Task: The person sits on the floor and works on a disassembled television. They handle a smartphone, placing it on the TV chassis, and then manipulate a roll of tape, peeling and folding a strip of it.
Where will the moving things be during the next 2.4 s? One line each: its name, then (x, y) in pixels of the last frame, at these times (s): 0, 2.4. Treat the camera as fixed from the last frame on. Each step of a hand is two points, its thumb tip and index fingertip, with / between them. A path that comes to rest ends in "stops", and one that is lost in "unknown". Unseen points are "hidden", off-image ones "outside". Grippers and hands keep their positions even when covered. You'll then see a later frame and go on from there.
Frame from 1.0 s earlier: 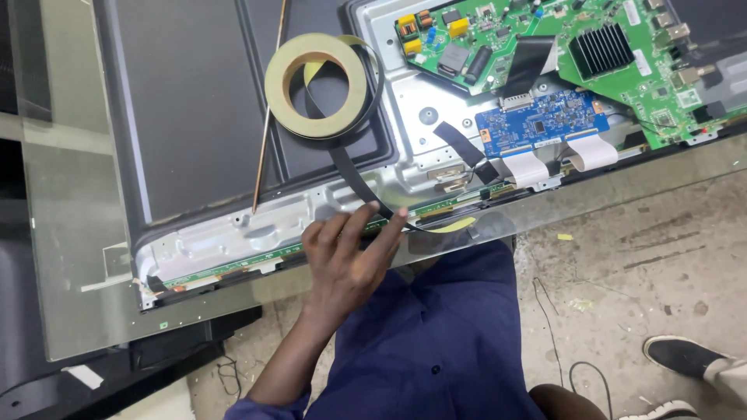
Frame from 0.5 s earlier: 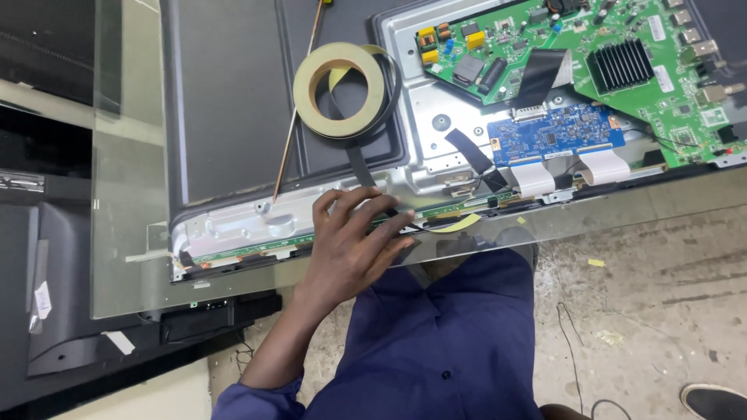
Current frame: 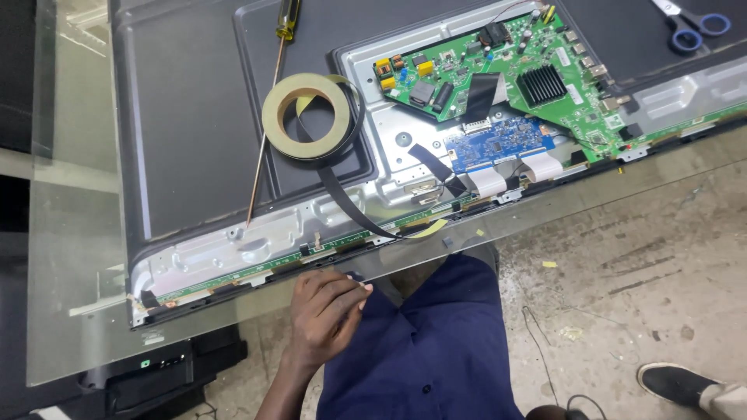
left hand: (361, 293)/(369, 290) (137, 234)/(160, 268)

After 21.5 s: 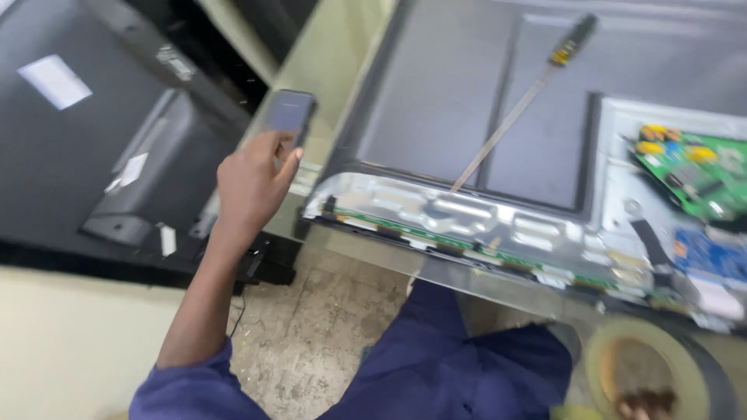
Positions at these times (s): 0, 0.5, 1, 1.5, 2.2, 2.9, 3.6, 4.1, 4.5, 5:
roll of black tape with yellow backing: hidden (630, 407) (630, 400) (618, 382) (614, 386) (598, 368) (605, 389) (590, 383) (590, 380) (578, 411)
left hand: (301, 159)/(291, 146) (613, 391)/(645, 337) (615, 397)/(609, 363) (589, 380)/(586, 341) (617, 389)/(622, 374) (598, 358)/(607, 344) (609, 377)/(594, 374) (585, 355)/(590, 359) (584, 359)/(593, 361) (607, 418)/(587, 411)

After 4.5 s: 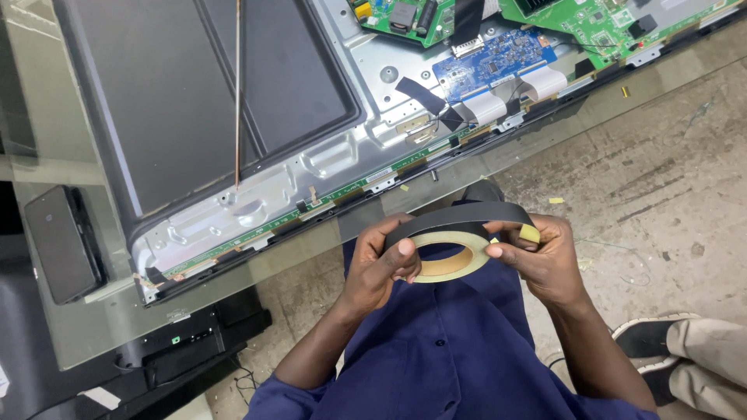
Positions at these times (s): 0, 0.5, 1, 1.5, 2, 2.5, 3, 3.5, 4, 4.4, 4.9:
roll of black tape with yellow backing: (440, 249) (434, 286) (430, 274) (423, 258) (433, 242) (452, 264) (442, 243) (442, 252) (439, 226) (443, 244) (440, 240)
left hand: (411, 243)/(426, 234) (433, 285)/(438, 282) (423, 273)/(427, 272) (402, 247)/(409, 241) (387, 240)/(411, 234) (463, 278)/(469, 245) (407, 250)/(422, 219) (445, 254)/(447, 222) (397, 225)/(409, 196) (454, 245)/(458, 219) (414, 234)/(422, 211)
right hand: (485, 251)/(488, 232) (591, 214)/(609, 203) (581, 202)/(597, 215) (501, 250)/(499, 243) (468, 262)/(468, 254) (475, 275)/(493, 242) (481, 260)/(479, 238) (463, 258)/(476, 232) (491, 241)/(476, 233) (460, 248)/(481, 233) (472, 249)/(478, 229)

